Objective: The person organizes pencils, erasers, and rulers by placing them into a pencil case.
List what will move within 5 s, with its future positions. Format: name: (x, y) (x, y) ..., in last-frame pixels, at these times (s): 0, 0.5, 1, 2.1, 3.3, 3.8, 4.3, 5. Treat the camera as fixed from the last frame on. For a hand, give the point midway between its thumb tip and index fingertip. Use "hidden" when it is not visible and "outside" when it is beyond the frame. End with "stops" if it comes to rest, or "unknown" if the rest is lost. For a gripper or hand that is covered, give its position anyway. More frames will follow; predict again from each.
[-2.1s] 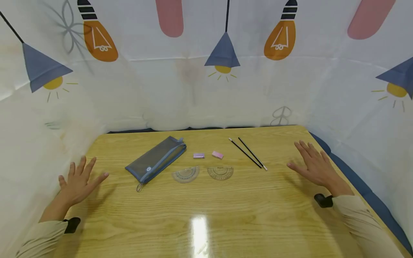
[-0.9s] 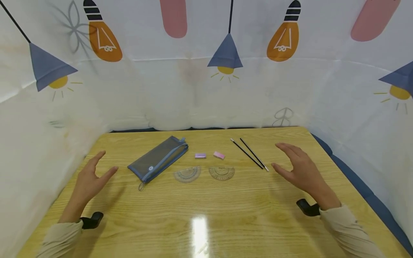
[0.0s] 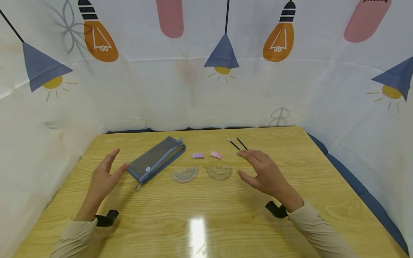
left hand: (120, 157) (131, 161) (137, 164) (142, 170) stops
right hand: (239, 164) (221, 170) (209, 176) (194, 180) (186, 177) (185, 178) (186, 182) (188, 185)

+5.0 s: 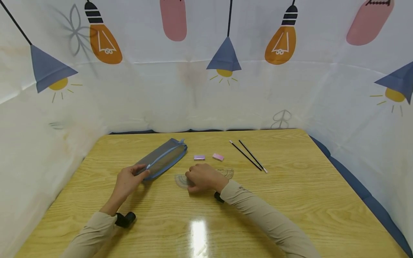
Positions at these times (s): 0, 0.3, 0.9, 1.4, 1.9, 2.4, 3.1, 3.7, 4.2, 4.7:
clear plastic protractor: (185, 180) (185, 181) (185, 180) (185, 178) (183, 177) (181, 175) (175, 170) (172, 167) (172, 165) (171, 164)
left hand: (146, 170) (145, 169) (145, 169) (144, 167) (143, 165) stops
right hand: (190, 187) (190, 187) (191, 183) (189, 178) (187, 176) (184, 175) (181, 170) (179, 167) (178, 164) (176, 163)

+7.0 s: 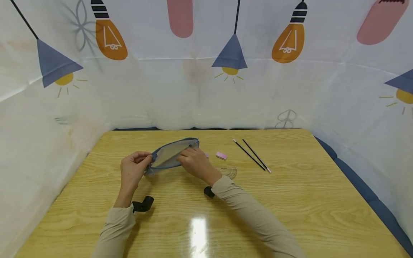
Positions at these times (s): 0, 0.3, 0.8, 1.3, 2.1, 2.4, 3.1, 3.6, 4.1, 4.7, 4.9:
right hand: (177, 161) (175, 162) (174, 163) (174, 162) (176, 160) (177, 160) (180, 162) (185, 162) (195, 161) (206, 162) (209, 163)

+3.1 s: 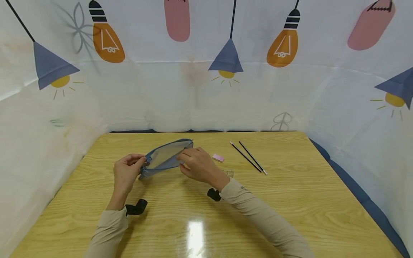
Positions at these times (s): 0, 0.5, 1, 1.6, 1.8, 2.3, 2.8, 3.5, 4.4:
right hand: (177, 164) (182, 164) (192, 163) (203, 164) (206, 165) (211, 169) (214, 173) (216, 176) (217, 178)

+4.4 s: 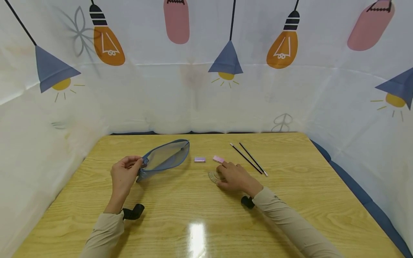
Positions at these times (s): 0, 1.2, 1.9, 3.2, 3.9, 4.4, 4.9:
right hand: (217, 179) (218, 181) (219, 182) (223, 186) (221, 180) (222, 177) (222, 175)

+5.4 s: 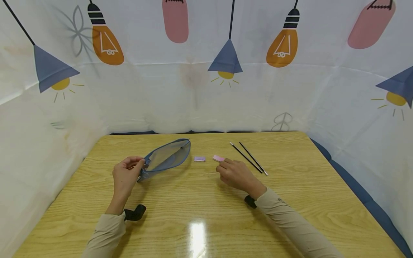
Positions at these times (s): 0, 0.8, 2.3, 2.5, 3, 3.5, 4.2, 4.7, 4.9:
clear protractor with dark markings: (213, 171) (208, 169) (196, 163) (194, 163) (187, 163) (182, 161) (178, 163) (175, 163) (175, 163)
right hand: (221, 172) (216, 169) (202, 164) (200, 164) (194, 164) (189, 164) (184, 164) (182, 162) (180, 161)

